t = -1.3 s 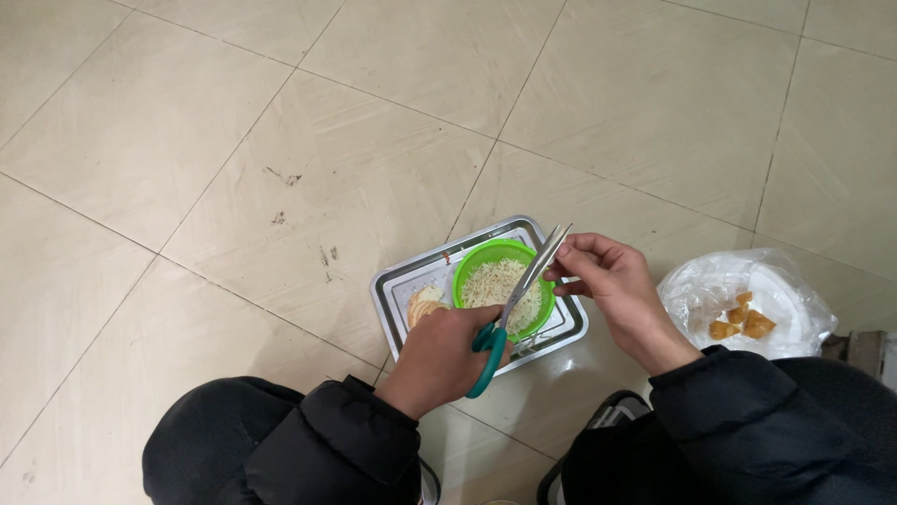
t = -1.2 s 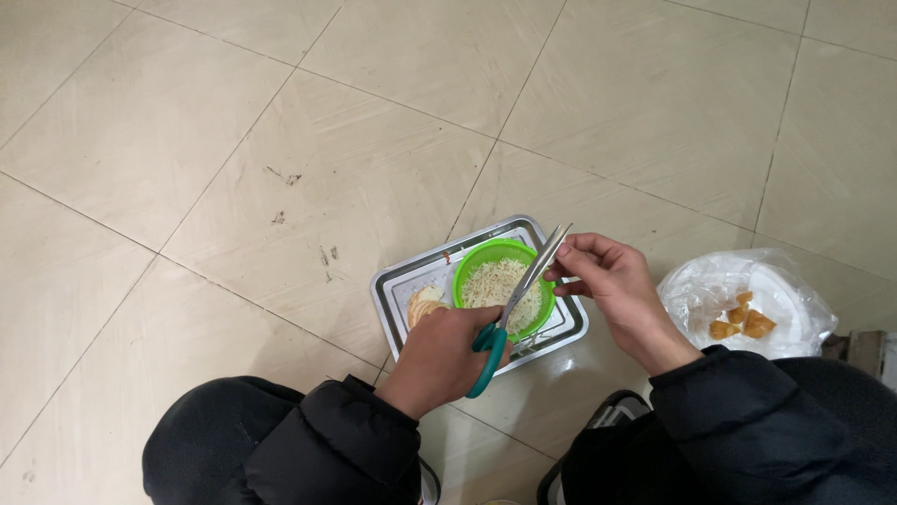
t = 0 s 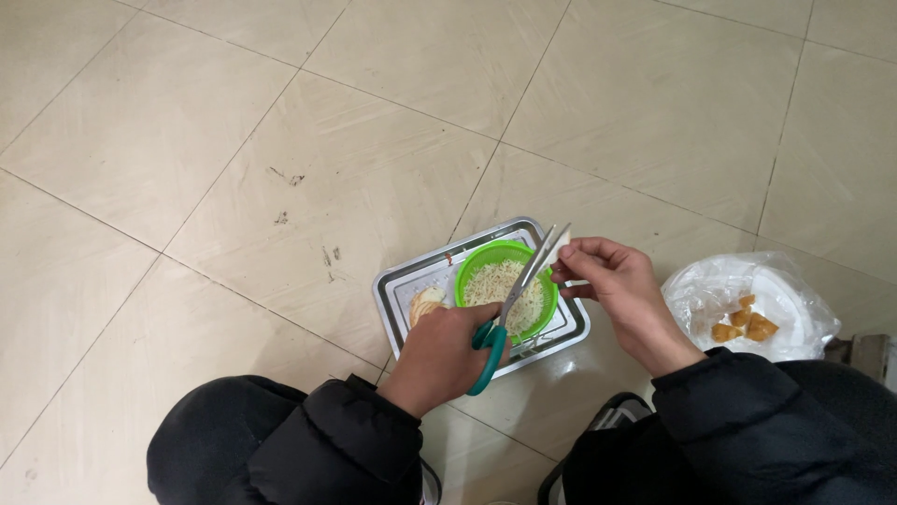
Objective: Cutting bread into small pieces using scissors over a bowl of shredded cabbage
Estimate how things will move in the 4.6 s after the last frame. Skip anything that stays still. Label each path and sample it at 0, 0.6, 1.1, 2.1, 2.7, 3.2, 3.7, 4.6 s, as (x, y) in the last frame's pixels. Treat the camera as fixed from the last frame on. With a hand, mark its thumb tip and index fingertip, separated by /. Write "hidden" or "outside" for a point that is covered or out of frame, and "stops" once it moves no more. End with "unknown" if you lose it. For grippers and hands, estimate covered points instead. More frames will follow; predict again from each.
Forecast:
left hand: (518, 347)/(502, 313) (514, 351)/(502, 322) (515, 353)/(493, 350) (518, 352)/(503, 318) (516, 355)/(502, 338) (514, 345)/(501, 326) (522, 355)/(506, 319) (519, 355)/(502, 346)

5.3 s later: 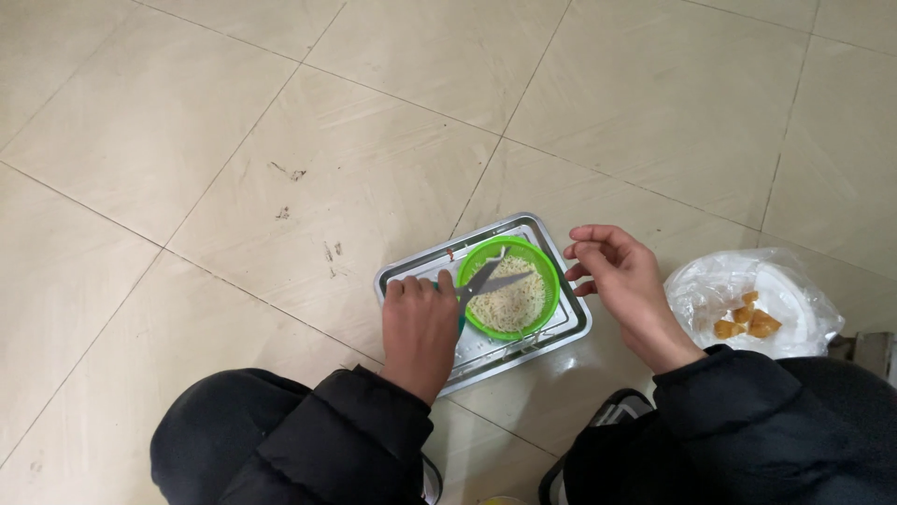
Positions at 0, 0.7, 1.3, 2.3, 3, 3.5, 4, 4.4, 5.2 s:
teal-handled scissors: (469, 290) (472, 292) (471, 291) (504, 320) (511, 316) (520, 318) (523, 316) (522, 317) (467, 296)
orange snack piece: (727, 328) (727, 328) (727, 328) (727, 328) (727, 328) (755, 336) (767, 333) (793, 326) hidden
left hand: (431, 302)/(438, 284) (437, 296)/(449, 268) (436, 308)/(442, 302) (465, 332)/(469, 328) (475, 330)/(479, 322) (482, 335)/(485, 325) (485, 332)/(488, 324) (487, 333)/(488, 324) (442, 319)/(438, 303)
right hand: (579, 246)/(571, 241) (514, 292)/(507, 263) (572, 268)/(579, 276) (707, 323)/(724, 327) (730, 333)/(743, 343) (738, 328)/(753, 342) (753, 328)/(766, 339) (782, 317)/(790, 325) (720, 478)/(705, 423)

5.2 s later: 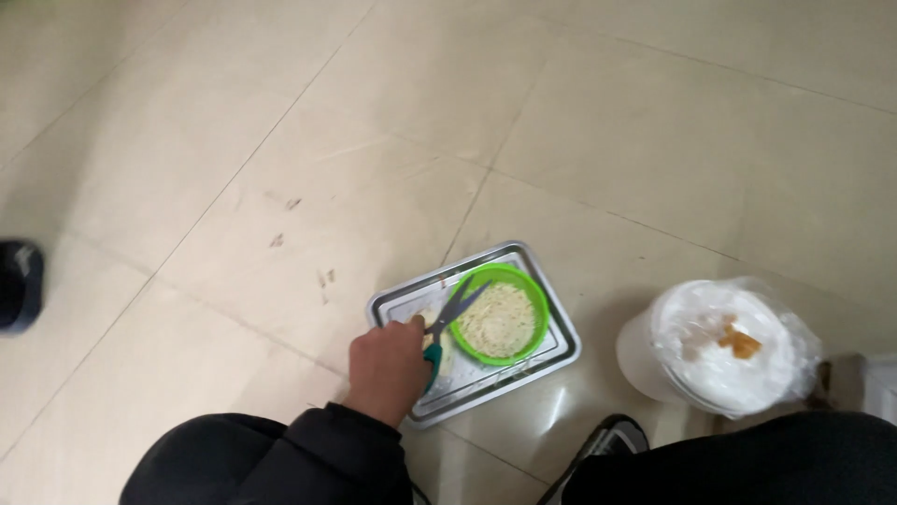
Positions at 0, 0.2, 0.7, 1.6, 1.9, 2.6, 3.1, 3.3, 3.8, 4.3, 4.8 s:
teal-handled scissors: (439, 327) (408, 324) (388, 324) (390, 320) (397, 311) (460, 293) (452, 313) (454, 316) (463, 322) stops
round white bread slice: hidden (455, 337) (455, 337) (458, 333) (453, 336) (524, 285) (524, 286) (518, 276) (519, 278) (531, 287) (529, 290)
left hand: (414, 350)/(411, 334) (386, 356)/(379, 339) (363, 364)/(366, 329) (368, 352)/(370, 326) (373, 341)/(374, 318) (441, 326)/(440, 281) (459, 346)/(448, 316) (459, 347)/(448, 314) (463, 357)/(456, 321) (464, 359)/(460, 320) (472, 360)/(463, 325)
right hand: (671, 499)/(657, 446) (583, 381)/(587, 331) (478, 288)/(464, 273) (472, 329)/(461, 322) (466, 342)/(461, 335) (530, 301)/(539, 278) (519, 292)/(522, 286) (513, 284)/(509, 272) (508, 278)/(513, 268) (511, 277)/(516, 277) (512, 280)/(513, 284)

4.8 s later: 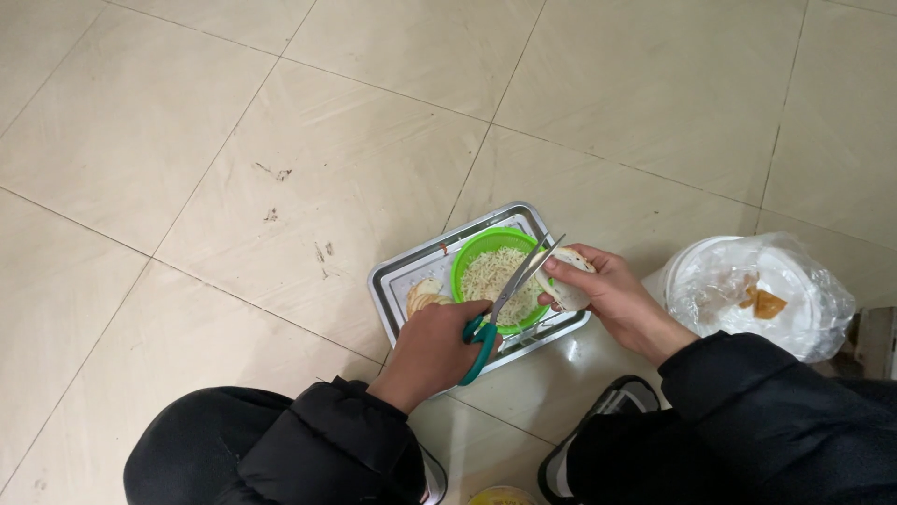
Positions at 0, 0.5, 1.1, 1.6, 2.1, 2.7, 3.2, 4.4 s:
round white bread slice: (565, 278) (561, 281) (557, 283) (555, 284) (554, 282) (556, 284) (555, 283) (552, 290)
left hand: (501, 350)/(491, 309) (489, 351)/(491, 315) (495, 353)/(491, 323) (496, 352)/(490, 330) (484, 350)/(487, 318) (493, 354)/(488, 317) (498, 357)/(488, 332) (500, 356)/(486, 345)
right hand: (544, 263)/(545, 265) (539, 265)/(540, 265) (536, 268)/(536, 269) (532, 272)/(536, 274) (534, 267)/(537, 269) (533, 271)/(534, 271) (535, 269)/(536, 270) (528, 277)/(532, 279)

